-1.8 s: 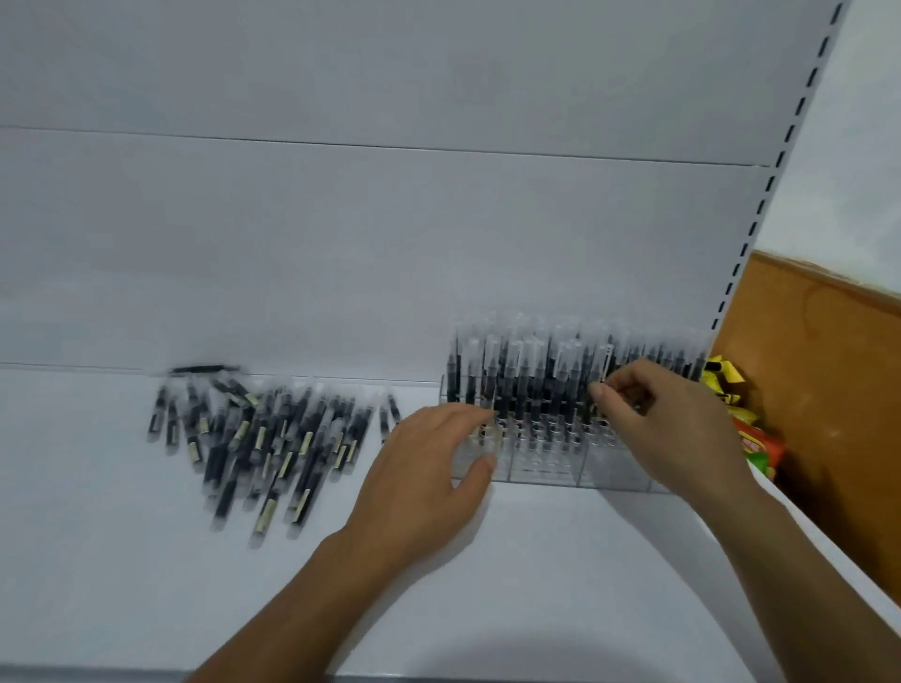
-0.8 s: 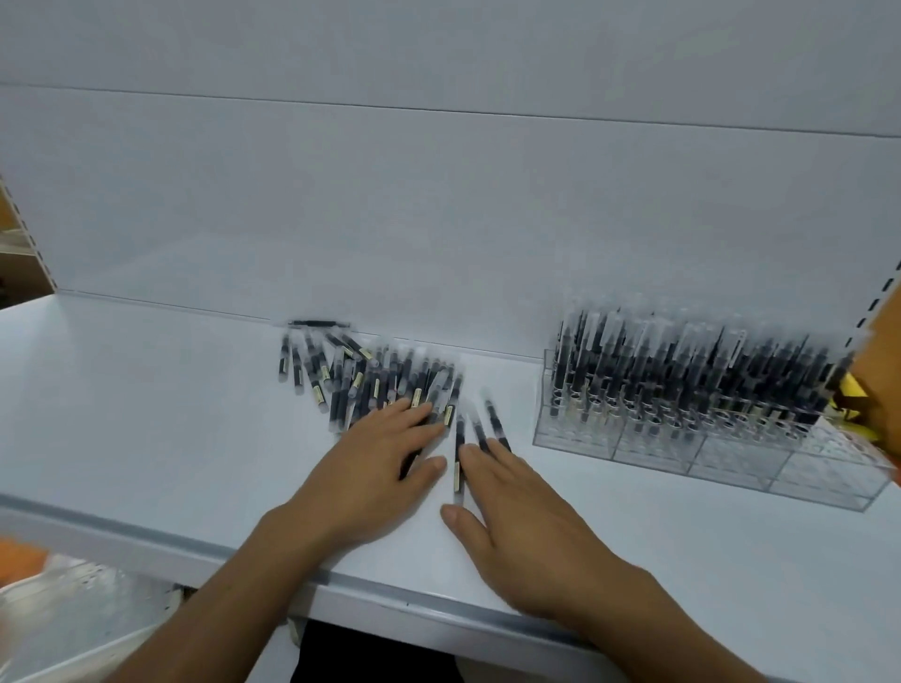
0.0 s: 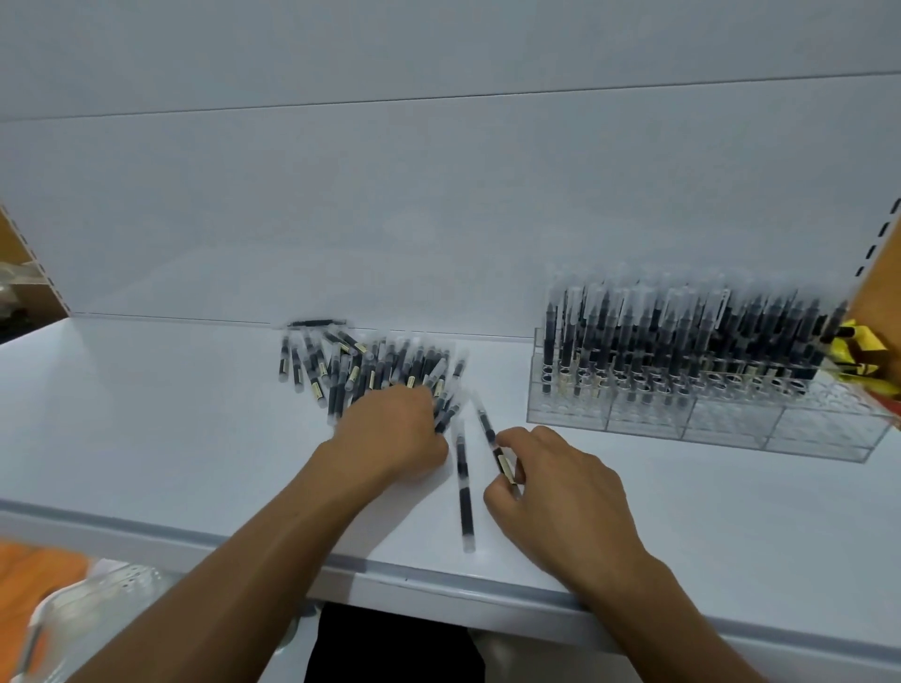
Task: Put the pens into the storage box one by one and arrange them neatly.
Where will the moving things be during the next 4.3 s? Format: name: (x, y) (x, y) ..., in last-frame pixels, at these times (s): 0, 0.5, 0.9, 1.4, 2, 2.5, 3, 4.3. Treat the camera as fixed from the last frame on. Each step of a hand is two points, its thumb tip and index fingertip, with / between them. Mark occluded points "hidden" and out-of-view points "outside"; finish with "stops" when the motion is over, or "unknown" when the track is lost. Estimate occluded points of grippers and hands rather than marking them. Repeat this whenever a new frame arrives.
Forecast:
black pen with clear cap: (497, 449) (494, 444) (514, 424) (660, 384) (780, 316) (748, 313) (731, 356) hidden
black pen with clear cap: (445, 415) (439, 389) (458, 358) (558, 368) (650, 364) (706, 351) (710, 366) (772, 330)
black pen with clear cap: (436, 410) (428, 391) (445, 357) (543, 368) (636, 361) (685, 351) (687, 364) (689, 367)
left hand: (439, 423)/(427, 409) (430, 397)/(433, 399) (447, 364)/(466, 374) (544, 387)/(561, 380) (632, 380)/(654, 371) (690, 365)/(710, 354) (688, 382)/(711, 372) (684, 372)/(710, 376)
right hand: (492, 461)/(487, 428) (500, 446)/(508, 447) (523, 445)/(526, 461) (636, 430)/(647, 417) (767, 313)/(771, 314) (738, 309)/(741, 309) (707, 350)/(718, 363) (775, 303)/(782, 307)

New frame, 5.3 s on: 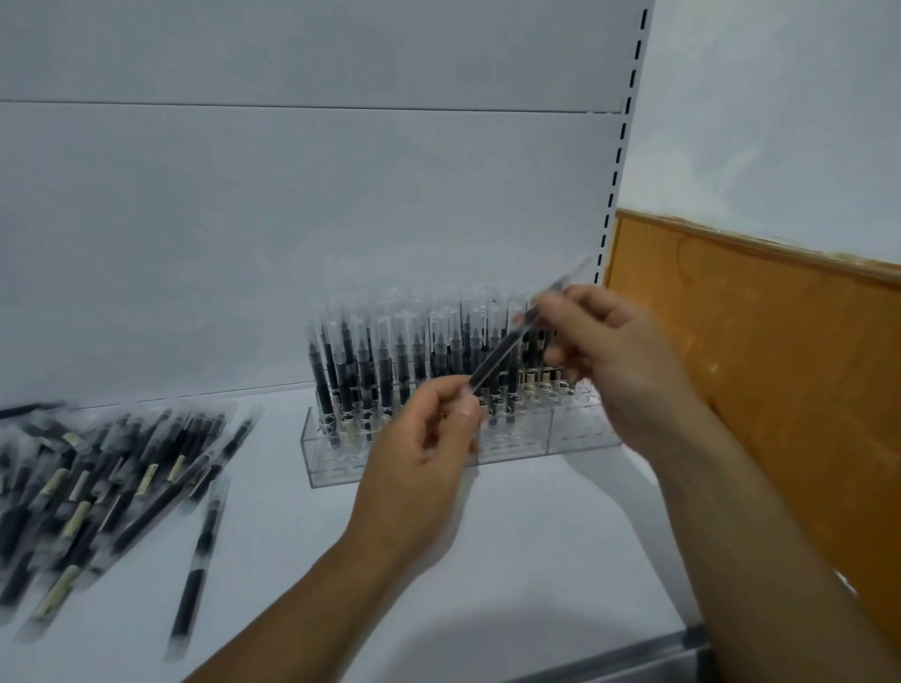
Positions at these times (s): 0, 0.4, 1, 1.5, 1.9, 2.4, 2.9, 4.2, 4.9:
black pen with clear cap: (518, 335) (565, 323) (532, 365) hidden hidden hidden hidden hidden hidden
black pen with clear cap: (198, 566) (198, 566) (198, 566) (198, 566) (198, 566) (189, 587) (232, 624) (470, 335) (575, 315)
black pen with clear cap: hidden hidden hidden hidden hidden (181, 477) (192, 425) (408, 390) (499, 403)
black pen with clear cap: hidden hidden hidden hidden hidden hidden hidden (380, 392) (464, 407)
left hand: (475, 399)/(487, 394) (489, 452)/(487, 400) (486, 458)/(487, 398) (408, 430)/(417, 401) (167, 505)/(187, 454) (165, 487)/(194, 458) (206, 424)/(197, 442) (405, 392)/(425, 385) (498, 398)/(507, 389)
right hand: (542, 302)/(530, 315) (568, 292)/(571, 300) (520, 349)/(535, 355) (492, 366)/(503, 390) (139, 651)/(157, 549) (157, 604)/(165, 581) (160, 615)/(216, 599) (459, 342)/(464, 325) (570, 306)/(574, 296)

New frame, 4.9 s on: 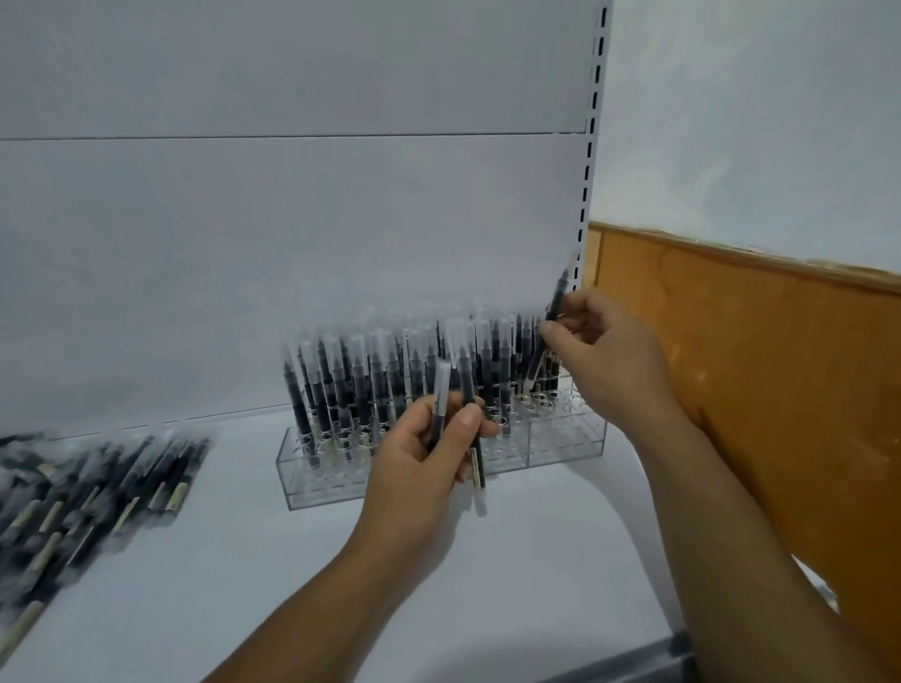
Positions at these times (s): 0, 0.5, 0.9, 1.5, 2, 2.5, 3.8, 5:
black pen with clear cap: (549, 327) (521, 380) hidden hidden hidden hidden hidden hidden
black pen with clear cap: (472, 415) (478, 417) (476, 415) (574, 318) (555, 349) (542, 377) hidden hidden
black pen with clear cap: (436, 421) (443, 425) (437, 425) (439, 424) (442, 430) (447, 428) (589, 331) (526, 374)
left hand: (470, 411)/(479, 402) (483, 415)/(484, 402) (481, 410)/(481, 401) (469, 405)/(482, 426) (476, 406)/(486, 428) (478, 417)/(491, 413) (496, 469)/(489, 411) (221, 482)/(231, 434)
right hand: (541, 318)/(544, 308) (514, 382)/(522, 377) (517, 343)/(522, 359) (590, 290)/(585, 299) (554, 319)/(557, 326) (538, 351)/(547, 362) (603, 287)/(601, 287) (368, 442)/(366, 436)

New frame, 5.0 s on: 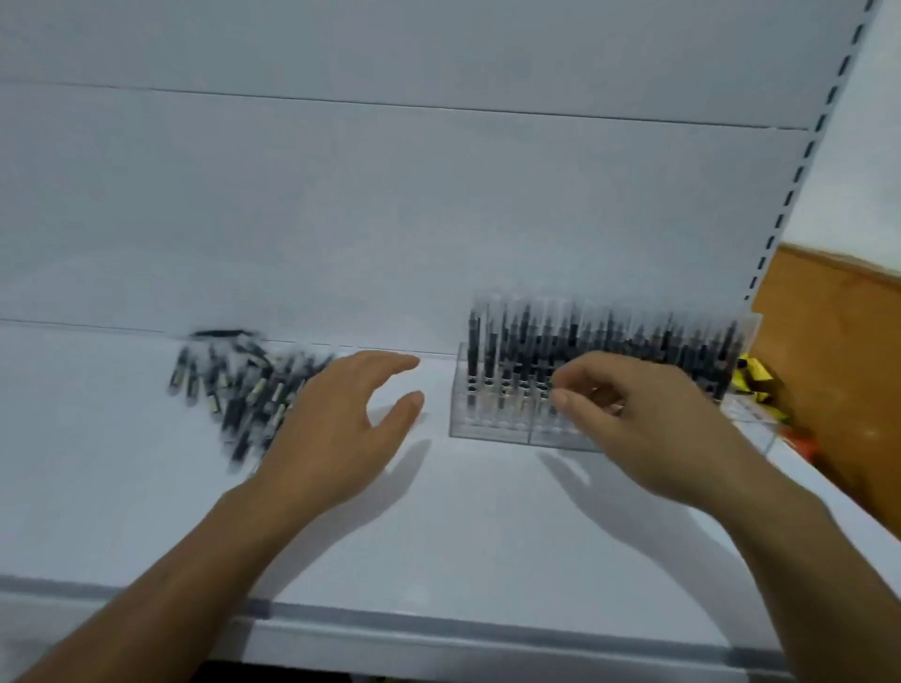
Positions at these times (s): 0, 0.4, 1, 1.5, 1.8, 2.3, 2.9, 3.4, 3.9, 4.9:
black pen with clear cap: hidden hidden (346, 411) (339, 401) (339, 398) (347, 374) (490, 336) (748, 256) (760, 330) (742, 377)
black pen with clear cap: hidden hidden hidden (249, 400) (245, 405) (254, 358) (398, 341) (628, 343) (647, 372) (643, 379)
black pen with clear cap: hidden hidden hidden hidden hidden (232, 370) (371, 353) (596, 359) (614, 386) (612, 390)
left hand: (428, 391)/(426, 359) (303, 442)/(294, 383) (259, 401)/(238, 379) (285, 394)/(251, 395) (260, 395)/(256, 404) (252, 351)/(273, 364) (392, 327)/(412, 344) (621, 340)/(641, 353) (641, 377)/(652, 387) (643, 375)/(647, 387)
right hand: (549, 390)/(543, 386) (282, 416)/(301, 370) (329, 419)/(315, 403) (331, 411)/(327, 384) (339, 403)/(331, 375) (333, 377)/(329, 376) (476, 332)/(482, 315) (738, 258)/(739, 233) (756, 320)/(758, 313) (734, 377)/(747, 383)

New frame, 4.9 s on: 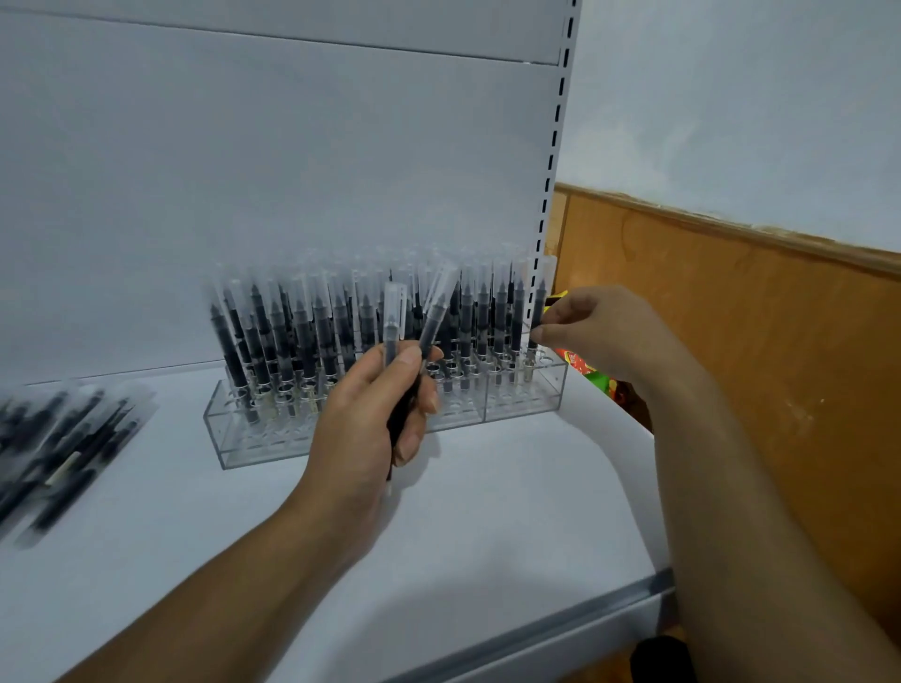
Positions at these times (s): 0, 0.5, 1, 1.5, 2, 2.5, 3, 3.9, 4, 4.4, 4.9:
black pen with clear cap: (422, 352) (282, 330) (216, 322) (209, 314) (218, 362) hidden hidden hidden hidden hidden hidden
black pen with clear cap: (391, 373) (238, 354) (112, 389) (120, 386) (142, 389) (157, 381) (251, 319) (185, 396) hidden hidden hidden
black pen with clear cap: hidden hidden hidden outside outside outside outside outside outside outside (38, 534)
left hand: (413, 351)/(435, 359) (274, 325)/(285, 358) (138, 362)/(180, 365) (146, 365)/(178, 384) (172, 380)/(193, 396) (200, 390)/(205, 386) (260, 421)/(226, 388) (116, 442)/(108, 371) (31, 462)/(51, 406) (27, 480)/(18, 500) (106, 437)/(70, 436)
right hand: (527, 326)/(539, 329) (329, 308)/(337, 312) (242, 272)/(248, 284) (199, 260)/(214, 265) (194, 341)/(219, 340) (157, 336)/(155, 335) (238, 266)/(256, 277) (178, 397)/(189, 416) (98, 469)/(114, 487) (35, 538)/(47, 498) outside/(49, 550)

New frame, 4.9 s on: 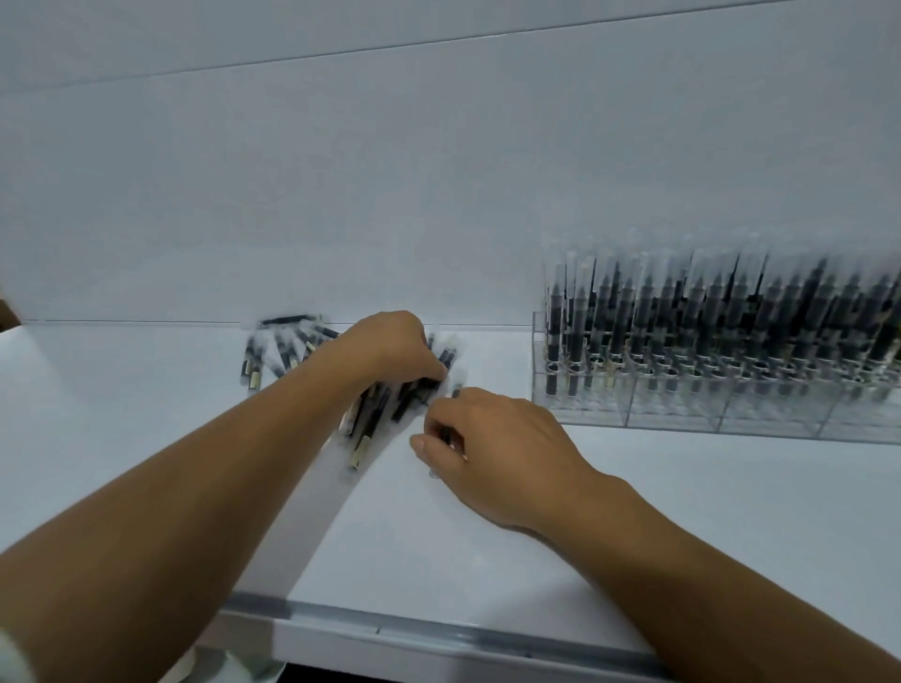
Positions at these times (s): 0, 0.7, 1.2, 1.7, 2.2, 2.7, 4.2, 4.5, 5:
black pen with clear cap: (452, 430) (468, 428) (506, 362) (684, 258) (637, 282) (602, 331) hidden hidden hidden
black pen with clear cap: hidden (431, 358) (435, 297) (583, 286) (577, 323) (584, 326) (632, 315) (624, 333) hidden
black pen with clear cap: hidden (412, 377) (435, 368) (574, 366) (561, 387) (565, 387) (570, 375) (574, 376) (596, 347)
left hand: (442, 372)/(419, 365) (431, 356)/(408, 359) (442, 303)/(452, 313) (594, 303)/(597, 287) (582, 338)/(589, 328) (588, 338)/(595, 325) (602, 347)/(611, 332) (608, 350)/(615, 344) (619, 355)/(621, 348)
right hand: (412, 431)/(431, 444) (455, 439)/(450, 442) (512, 385)/(501, 336) (658, 294)/(666, 289) (621, 288)/(629, 282) (592, 339)/(609, 349) (625, 289)/(640, 292) (629, 324)/(633, 331) (605, 301)/(616, 292)

